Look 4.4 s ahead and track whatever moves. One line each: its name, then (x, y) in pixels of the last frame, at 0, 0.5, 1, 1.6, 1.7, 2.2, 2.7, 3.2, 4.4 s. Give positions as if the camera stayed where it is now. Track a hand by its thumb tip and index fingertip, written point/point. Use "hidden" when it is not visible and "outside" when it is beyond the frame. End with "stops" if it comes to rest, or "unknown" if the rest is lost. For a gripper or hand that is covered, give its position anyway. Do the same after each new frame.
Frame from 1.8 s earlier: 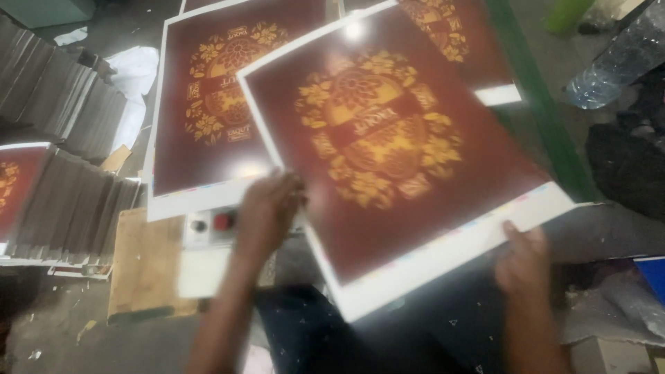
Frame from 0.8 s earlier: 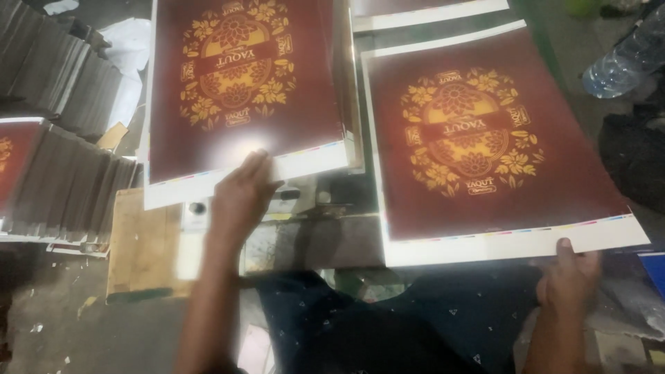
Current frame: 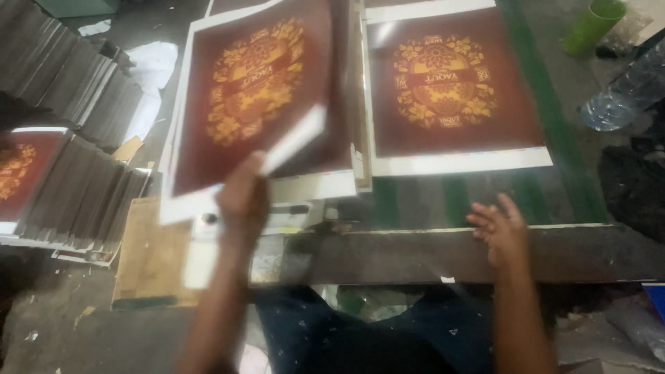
maroon and gold printed sheet: (255, 80) (362, 129) (489, 153) (466, 158) (459, 141) (433, 19) stops
maroon and gold printed sheet: hidden (234, 106) (260, 95) (255, 86) (254, 87) (265, 101) (358, 131) (481, 151) (441, 35)
left hand: (259, 168)/(261, 158) (404, 268)/(400, 236) (288, 194)/(291, 179) (286, 183)/(289, 183) (284, 182)/(288, 182) (284, 186)/(289, 179) (405, 265)/(403, 245) (314, 197)/(286, 159) (264, 147)/(263, 154)
right hand: (489, 206)/(503, 195) (458, 241)/(454, 235) (596, 292)/(608, 268) (549, 264)/(555, 259) (534, 238)/(547, 227) (493, 249)/(512, 237) (446, 243)/(437, 234) (587, 287)/(598, 272) (543, 259)/(557, 247)

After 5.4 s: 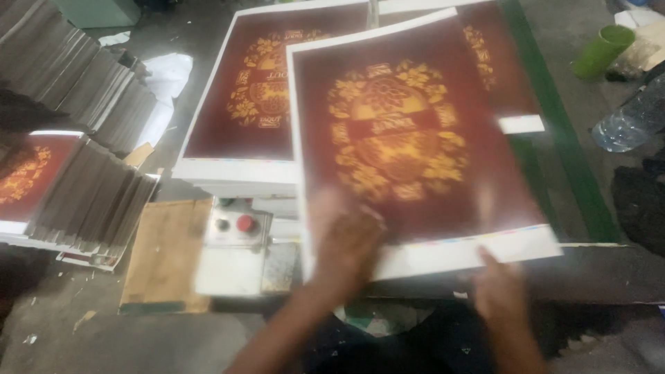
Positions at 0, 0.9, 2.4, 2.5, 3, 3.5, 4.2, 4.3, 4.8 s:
maroon and gold printed sheet: (395, 131) (473, 167) (447, 36) (447, 36) (447, 36) (447, 36) hidden hidden hidden
maroon and gold printed sheet: (268, 79) (277, 80) (452, 153) (473, 158) (484, 191) (469, 141) (456, 85) stops
maroon and gold printed sheet: hidden hidden (289, 72) (289, 72) (289, 72) (288, 76) (282, 78) (289, 78) (329, 138)
left hand: (386, 248)/(383, 228) (290, 173)/(293, 172) (324, 186)/(300, 146) (328, 190)/(299, 147) (308, 173)/(304, 155) (293, 160)/(291, 165) (287, 163)/(292, 161) (293, 160)/(297, 153) (593, 300)/outside
right hand: (479, 269)/(478, 252) (552, 273)/(557, 276) (566, 282)/(561, 279) (582, 295)/(584, 285) (592, 320)/(589, 316) (552, 229)/(557, 228) (537, 241)/(557, 221) (539, 231)/(559, 208) (430, 235)/(428, 225)

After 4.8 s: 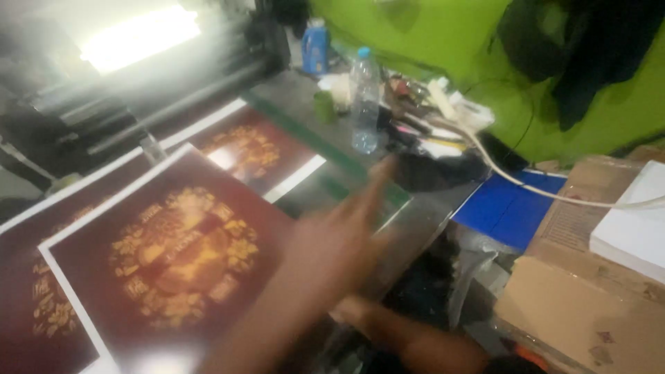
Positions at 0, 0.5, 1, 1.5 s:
maroon and gold printed sheet: (185, 255) (282, 215) (328, 228) (281, 183)
maroon and gold printed sheet: (47, 286) (47, 286) (47, 286) (87, 231)
left hand: (387, 236)/(378, 157) (465, 273)/(482, 226) (195, 317)/(156, 297) (155, 316)/(157, 303)
right hand: (319, 276)/(314, 270) (422, 252)/(417, 240) (427, 259)/(427, 249) (358, 200)/(360, 199)

